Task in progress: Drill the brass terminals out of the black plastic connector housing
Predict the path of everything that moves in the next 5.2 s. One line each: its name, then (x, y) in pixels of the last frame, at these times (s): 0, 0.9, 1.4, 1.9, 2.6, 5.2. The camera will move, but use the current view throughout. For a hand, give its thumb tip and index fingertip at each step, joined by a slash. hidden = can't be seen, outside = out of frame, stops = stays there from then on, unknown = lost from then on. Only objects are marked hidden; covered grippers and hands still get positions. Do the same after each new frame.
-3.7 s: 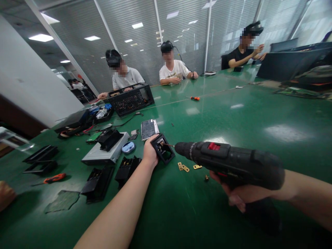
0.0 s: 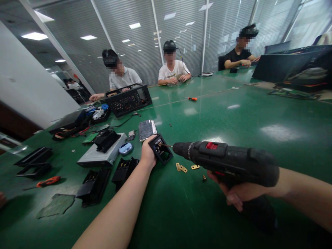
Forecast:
right hand: (233, 213)/(214, 183) (234, 212)/(213, 180) (241, 218)/(214, 181) (240, 218)/(213, 181) (233, 215)/(212, 181) (240, 219)/(214, 181)

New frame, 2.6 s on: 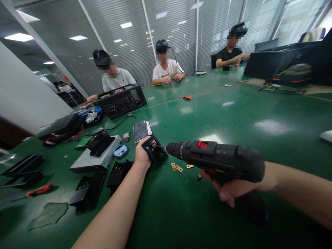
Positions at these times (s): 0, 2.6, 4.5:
right hand: (227, 212)/(206, 180) (234, 216)/(209, 179) (227, 217)/(207, 181)

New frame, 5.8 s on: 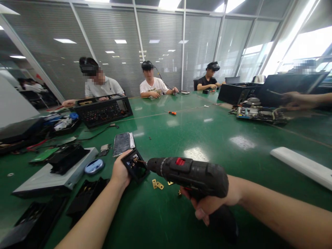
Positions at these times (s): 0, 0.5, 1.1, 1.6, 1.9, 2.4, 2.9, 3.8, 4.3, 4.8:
black and red cordless drill: (191, 176) (195, 177) (197, 177) (199, 176) stops
right hand: (207, 242)/(187, 200) (205, 242)/(189, 201) (206, 237)/(190, 198) (207, 233)/(182, 196) (209, 235)/(174, 185) (206, 235)/(188, 201) (210, 236)/(184, 195) (208, 233)/(189, 200) stops

